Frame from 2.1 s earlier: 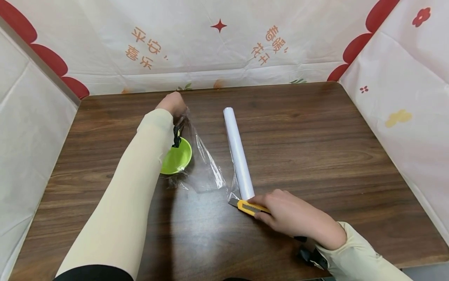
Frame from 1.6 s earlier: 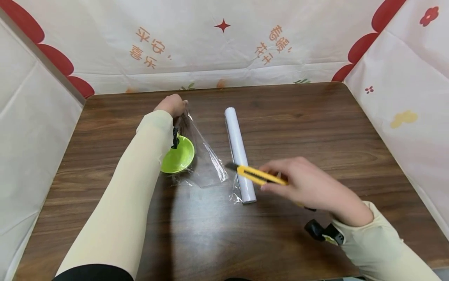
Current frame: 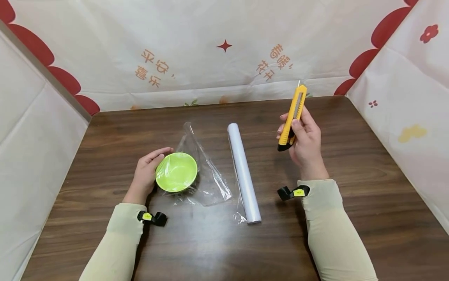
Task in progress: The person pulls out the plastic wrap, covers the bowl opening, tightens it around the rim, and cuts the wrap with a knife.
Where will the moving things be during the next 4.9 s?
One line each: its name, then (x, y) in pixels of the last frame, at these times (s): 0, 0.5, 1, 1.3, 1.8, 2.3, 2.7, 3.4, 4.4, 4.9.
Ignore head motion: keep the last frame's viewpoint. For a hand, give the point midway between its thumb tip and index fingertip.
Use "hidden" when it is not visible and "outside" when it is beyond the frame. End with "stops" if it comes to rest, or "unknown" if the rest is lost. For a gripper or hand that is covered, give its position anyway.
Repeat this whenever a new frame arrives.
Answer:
yellow utility knife: (293, 118) (281, 120) (274, 122) (271, 131) (278, 143) (278, 148) (276, 149) (262, 149) stops
white plastic wrap roll: (243, 172) (243, 172) (243, 172) (243, 172) (243, 172) (243, 172) (243, 172) (243, 172) (263, 160) (269, 161)
right hand: (301, 108) (295, 113) (288, 118) (285, 126) (293, 136) (292, 143) (291, 144) (266, 144) (270, 149) (276, 149)

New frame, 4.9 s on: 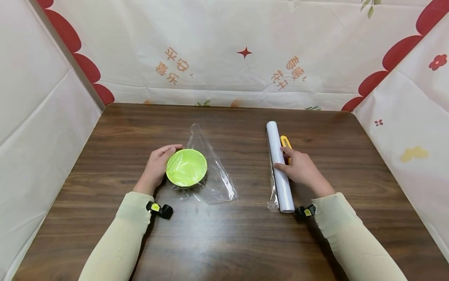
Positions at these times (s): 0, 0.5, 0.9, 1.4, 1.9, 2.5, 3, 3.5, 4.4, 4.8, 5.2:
green bowl: (187, 168) (187, 168) (187, 168) (189, 168) (187, 169) (188, 169) (197, 161) (204, 167) (225, 151) (230, 159) (226, 161)
clear plastic wrap sheet: (201, 169) (201, 169) (201, 169) (198, 167) (195, 168) (194, 168) (200, 164) (206, 169) (225, 151) (230, 158) (226, 160)
left hand: (185, 147) (182, 144) (181, 136) (189, 146) (186, 151) (182, 152) (194, 140) (211, 141) (216, 130) (224, 124) (226, 131)
right hand: (285, 155) (285, 155) (253, 135) (193, 133) (191, 148) (189, 148) (209, 139) (220, 139) (245, 129) (251, 134) (248, 132)

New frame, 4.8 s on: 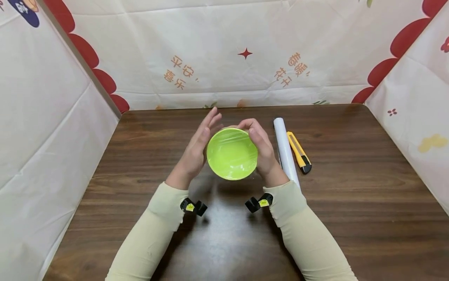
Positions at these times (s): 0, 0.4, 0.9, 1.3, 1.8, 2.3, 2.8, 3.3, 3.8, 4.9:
left hand: (225, 121) (228, 128) (221, 125) (220, 128) (225, 126) (221, 129) (224, 136) (218, 133) (223, 135) (222, 149)
right hand: (250, 129) (248, 127) (238, 126) (250, 124) (255, 125) (249, 124) (249, 131) (245, 128) (249, 132) (253, 124)

